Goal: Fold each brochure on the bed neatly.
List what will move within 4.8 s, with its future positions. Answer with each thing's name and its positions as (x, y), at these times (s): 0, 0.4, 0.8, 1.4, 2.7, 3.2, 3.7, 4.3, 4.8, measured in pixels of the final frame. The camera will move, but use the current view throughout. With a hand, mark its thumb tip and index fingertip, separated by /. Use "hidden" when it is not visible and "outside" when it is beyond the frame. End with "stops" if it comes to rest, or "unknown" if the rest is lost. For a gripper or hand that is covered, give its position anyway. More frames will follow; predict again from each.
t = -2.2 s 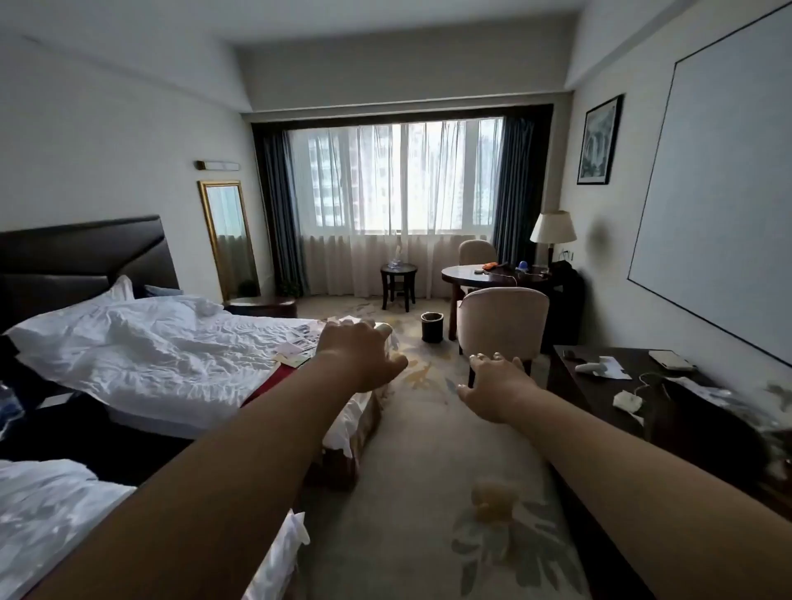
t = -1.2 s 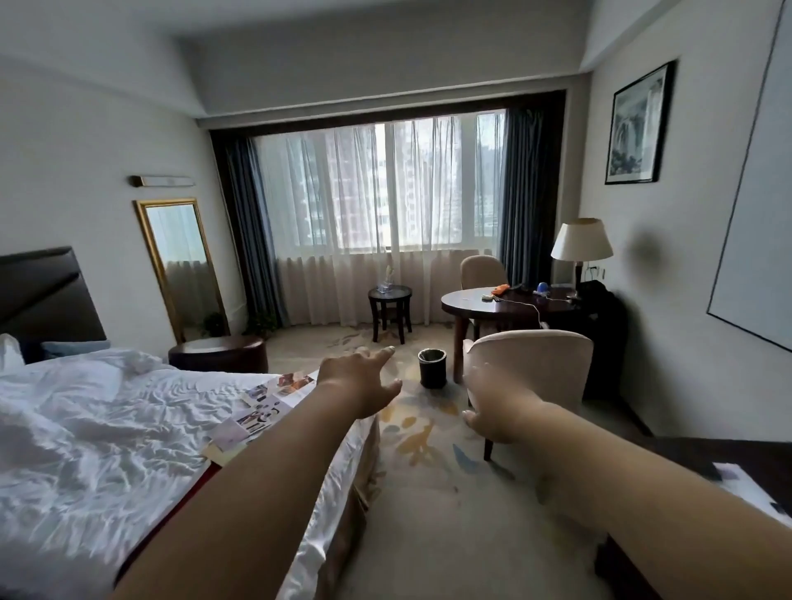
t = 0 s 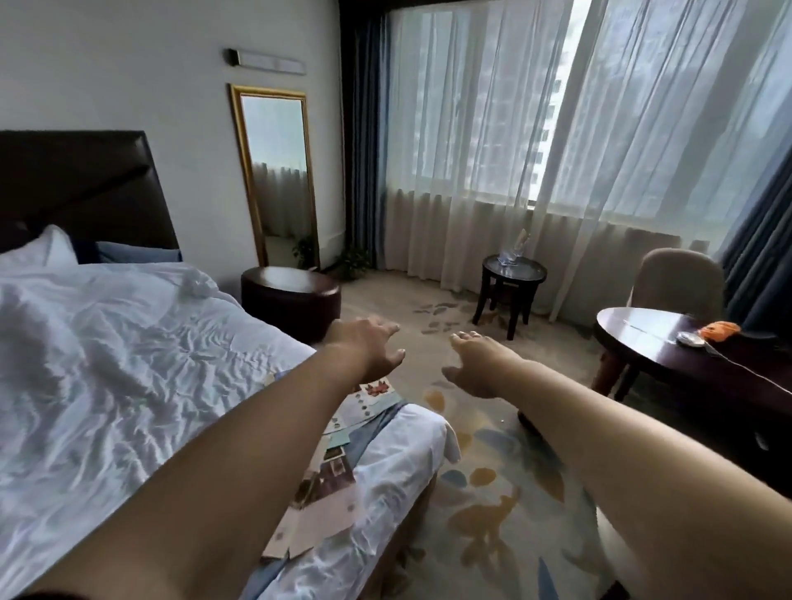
lilac food brochure with crab cover: (353, 414) (353, 414) (353, 414) (353, 414) (300, 436) (293, 455) (291, 454) (311, 438) (325, 430)
left hand: (407, 350)/(398, 323) (314, 325)/(292, 311) (229, 357)/(205, 350) (245, 406)/(219, 419) (268, 467)/(240, 458) (260, 495)/(211, 504) (256, 490)/(215, 505) (282, 469)/(255, 456) (306, 451)/(281, 447)
right hand: (441, 366)/(452, 335) (327, 324)/(335, 312) (246, 351)/(249, 334) (245, 413)/(241, 405) (288, 480)/(278, 472) (290, 507)/(273, 491) (285, 484)/(275, 469) (310, 454)/(305, 442) (324, 446)/(317, 435)

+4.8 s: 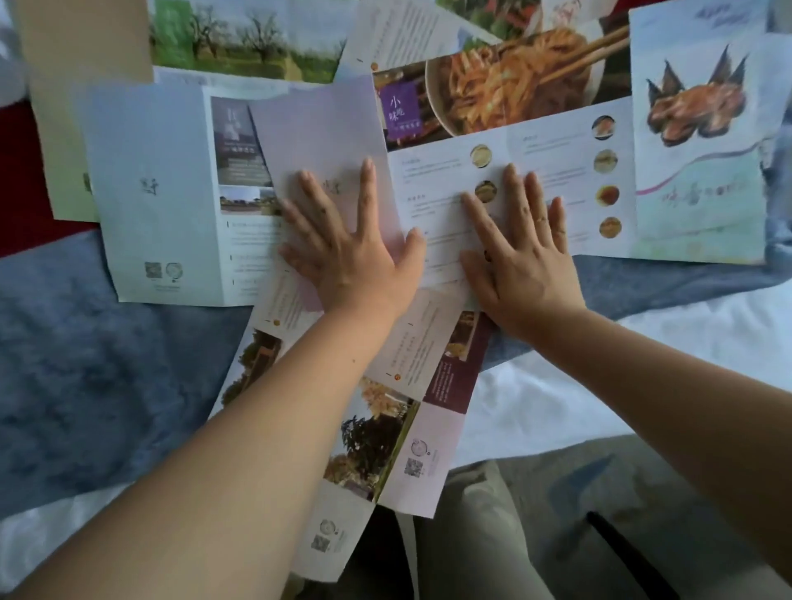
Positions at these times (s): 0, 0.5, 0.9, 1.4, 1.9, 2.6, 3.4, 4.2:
lilac food brochure with crab cover: (514, 155) (504, 163) (360, 209) (277, 262) (280, 262) (360, 243) (400, 231) (372, 236)
left hand: (418, 227)/(359, 160) (437, 229)/(372, 169) (300, 285)/(229, 233) (204, 326)/(107, 289) (183, 312)/(80, 292) (305, 290)/(225, 241) (424, 266)/(360, 217) (373, 294)/(314, 231)
right hand: (468, 248)/(477, 189) (461, 252)/(473, 193) (341, 303)/(333, 248) (280, 326)/(274, 267) (320, 310)/(322, 242) (371, 301)/(378, 232) (451, 280)/(496, 210) (379, 266)/(386, 203)

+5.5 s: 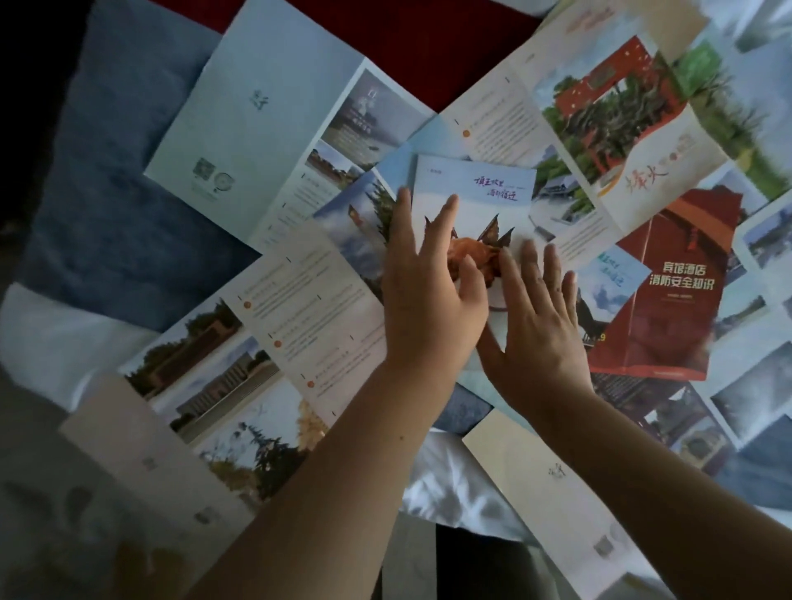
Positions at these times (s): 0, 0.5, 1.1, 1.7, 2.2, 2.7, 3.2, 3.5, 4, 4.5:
lilac food brochure with crab cover: (470, 254) (211, 213) (82, 267) (213, 236) (245, 234) (241, 204) (245, 204) (249, 206) (234, 215) (234, 215)
pink brochure with red monument cover: (377, 260) (377, 260) (377, 260) (377, 260) (377, 260) (377, 260) (377, 260) (377, 260) (592, 259) (664, 316)
left hand: (465, 256)/(449, 195) (178, 190)/(170, 148) (157, 272)/(107, 220) (281, 251)/(234, 189) (285, 239)/(254, 187) (248, 229)/(235, 173) (238, 216)/(236, 175) (240, 217)/(236, 178) (412, 308)/(395, 260) (564, 341)/(543, 277)
right hand: (477, 312)/(513, 250) (245, 275)/(268, 204) (199, 288)/(207, 218) (383, 260)/(385, 198) (370, 253)/(394, 190) (248, 244)/(259, 187) (248, 244)/(268, 187) (259, 247)/(268, 188) (462, 315)/(469, 251) (601, 362)/(646, 301)

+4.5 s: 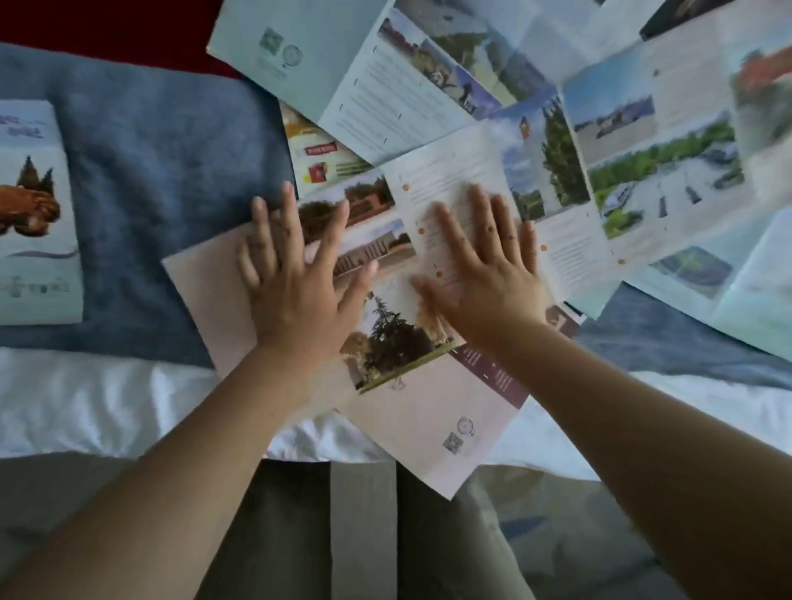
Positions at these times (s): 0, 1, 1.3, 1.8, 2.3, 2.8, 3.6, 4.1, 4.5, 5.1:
pink brochure with red monument cover: (526, 216) (481, 219) (460, 214) (524, 214) (598, 247) (607, 246) (390, 184) (423, 189) (449, 197) (488, 203)
left hand: (370, 260)/(337, 201) (320, 245)/(214, 152) (292, 216)/(195, 137) (383, 236)/(354, 134) (495, 242)/(471, 160) (499, 244)/(471, 170) (283, 201)/(192, 125) (334, 179)/(258, 110) (347, 263)/(265, 188) (404, 269)/(335, 194)
right hand: (419, 272)/(450, 201) (422, 253)/(434, 185) (407, 240)/(414, 176) (439, 233)/(457, 174) (572, 272)/(581, 223) (586, 276)/(604, 226) (404, 214)/(428, 146) (428, 224)/(448, 155) (463, 225)/(495, 161) (469, 230)/(498, 164)

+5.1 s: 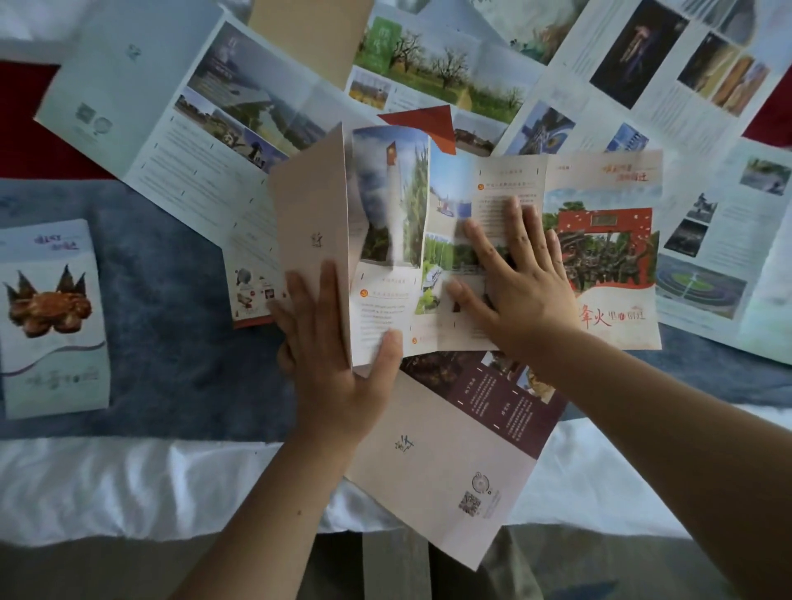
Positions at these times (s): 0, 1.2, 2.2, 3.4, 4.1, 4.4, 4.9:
pink brochure with red monument cover: (464, 254) (466, 240) (520, 240) (610, 257) (593, 253) (520, 255) (417, 273)
light blue brochure with horse statue cover: (235, 136) (235, 136) (235, 136) (235, 136) (253, 165) (195, 147) (122, 158)
left hand: (390, 326)/(321, 264) (380, 265)/(295, 204) (440, 283)/(401, 199) (581, 289)/(568, 236) (566, 273)/(535, 211) (491, 286)/(472, 222) (410, 293)/(377, 243)
right hand: (456, 279)/(475, 214) (418, 281)/(404, 232) (492, 269)/(541, 208) (641, 296)/(665, 250) (602, 275)/(621, 229) (525, 278)/(551, 222) (419, 286)/(443, 226)

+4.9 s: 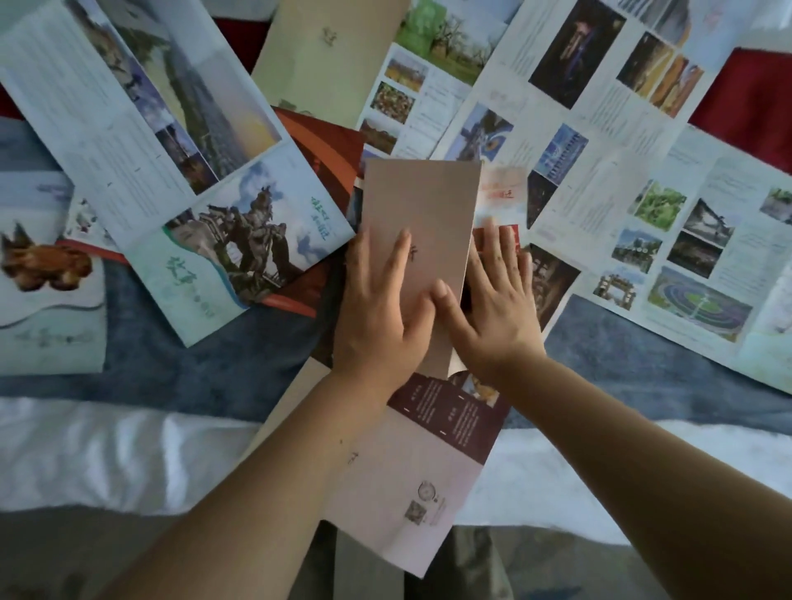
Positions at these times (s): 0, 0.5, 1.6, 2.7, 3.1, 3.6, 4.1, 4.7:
pink brochure with red monument cover: (439, 266) (348, 255) (50, 229) outside outside outside outside (9, 265)
light blue brochure with horse statue cover: (142, 111) (120, 105) outside stops
left hand: (431, 285)/(401, 231) (354, 250)/(350, 192) (121, 256)/(133, 234) (100, 312)/(22, 242) (75, 303)/(38, 247) (53, 303)/(37, 262) (69, 304)/(42, 256) (241, 252)/(225, 192)
right hand: (441, 280)/(469, 221) (366, 266)/(392, 200) (176, 295)/(166, 215) (165, 215)/(155, 156) (50, 292)/(51, 242) (64, 328)/(60, 270) (71, 328)/(57, 264) (282, 263)/(306, 199)

